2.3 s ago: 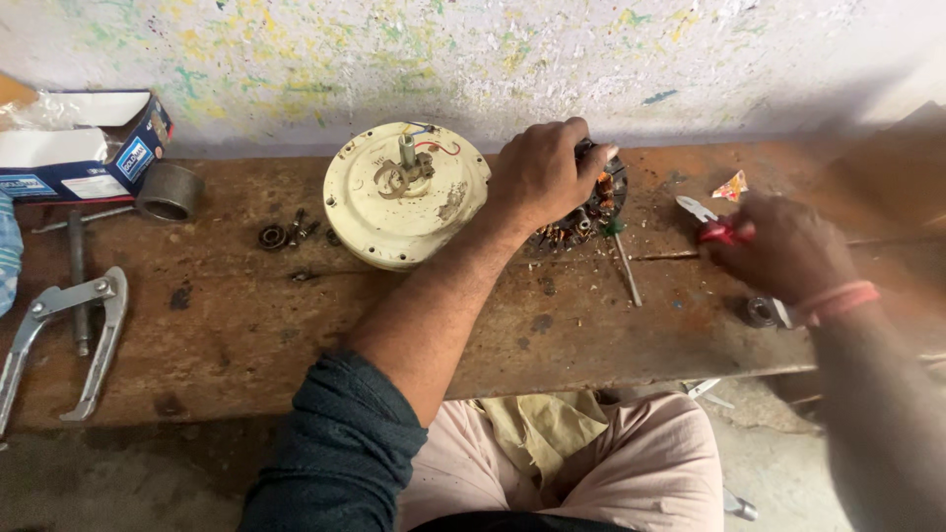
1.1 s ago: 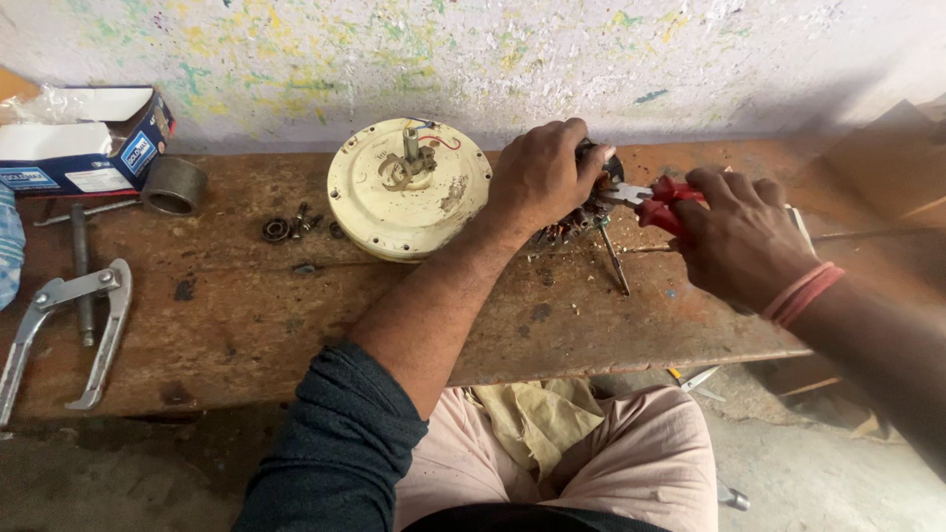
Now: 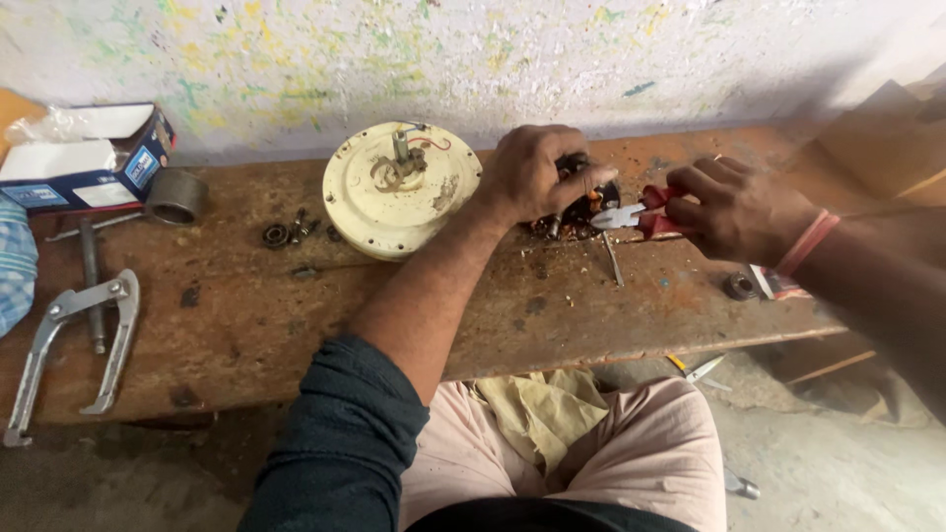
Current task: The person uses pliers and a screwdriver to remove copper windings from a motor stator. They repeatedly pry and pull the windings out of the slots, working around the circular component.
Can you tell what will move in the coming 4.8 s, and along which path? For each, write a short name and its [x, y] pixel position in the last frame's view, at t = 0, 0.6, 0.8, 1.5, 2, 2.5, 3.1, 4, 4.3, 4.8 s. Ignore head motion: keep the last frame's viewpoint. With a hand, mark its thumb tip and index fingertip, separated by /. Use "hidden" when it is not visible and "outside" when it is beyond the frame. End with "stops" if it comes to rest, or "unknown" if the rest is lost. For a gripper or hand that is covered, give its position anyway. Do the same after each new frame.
motor stator with copper windings: [581, 201] [567, 187] [570, 183] [576, 178] [571, 180] [579, 180] [585, 177] [574, 180] [572, 181] [584, 166]
red-handled pliers: [650, 216] [716, 210] [789, 190] stops
green-handled screwdriver: [608, 241] [608, 241] [608, 241] [764, 47] [719, 94] [704, 94] [703, 108] [716, 112] [717, 111] [732, 119]
left hand: [606, 176]/[579, 172] [586, 135]/[555, 145] [586, 131]/[554, 140] [586, 171]/[572, 133] [583, 162]/[567, 122] [587, 166]/[573, 135] [594, 166]/[580, 134] [582, 166]/[562, 131] [583, 163]/[562, 125] [588, 159]/[570, 129]
right hand: [667, 219]/[652, 203] [715, 232]/[713, 216] [639, 222]/[652, 198] [742, 80]/[733, 74] [696, 112]/[703, 98] [677, 105]/[703, 99] [674, 120]/[679, 129] [677, 92]/[684, 117] [679, 91]/[683, 116] [701, 100]/[697, 125]

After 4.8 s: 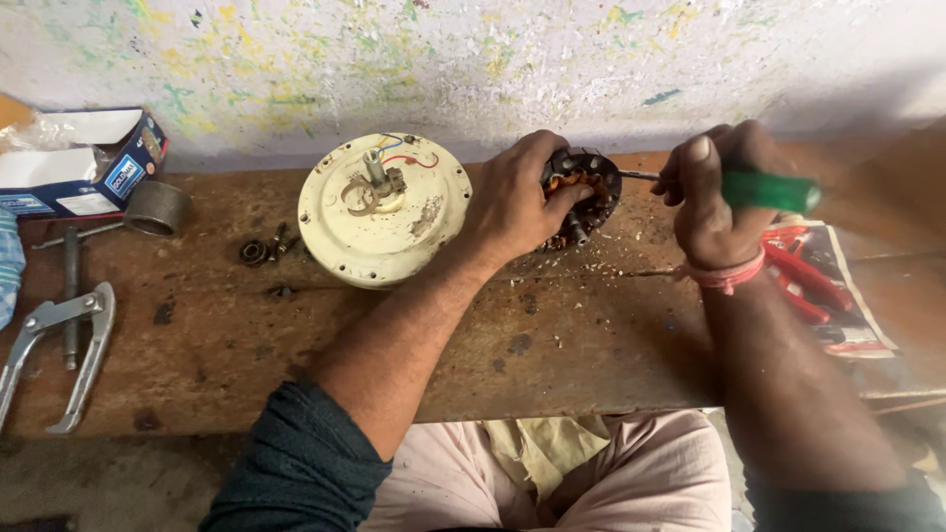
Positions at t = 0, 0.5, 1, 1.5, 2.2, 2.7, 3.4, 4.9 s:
green-handled screwdriver: [717, 186] [714, 186] [734, 170] [751, 138] [775, 163] [725, 197] [831, 194] [681, 214]
left hand: [585, 190]/[566, 157] [584, 202]/[572, 167] [585, 200]/[576, 165] [594, 195]/[581, 157] [585, 194]/[572, 172] [594, 195]/[586, 169] [583, 202]/[579, 174] [601, 204]/[574, 175]
right hand: [704, 141]/[702, 167] [703, 131]/[700, 169] [725, 108]/[718, 145] [768, 83]/[751, 117] [822, 110]/[764, 143] [727, 151]/[711, 153] [831, 129]/[795, 172] [674, 259]/[675, 216]

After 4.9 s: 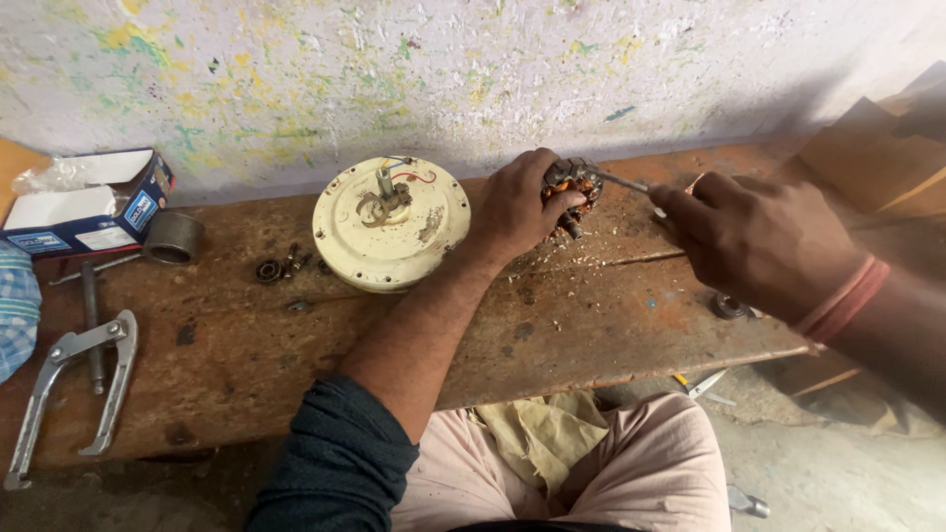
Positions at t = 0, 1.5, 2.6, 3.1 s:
green-handled screwdriver: [658, 194] [668, 262] [661, 273] [670, 259]
left hand: [586, 198]/[559, 176] [576, 188]/[544, 168] stops
right hand: [657, 230]/[652, 196] [678, 279]/[669, 257] [649, 286]/[652, 257] [672, 268]/[671, 247]

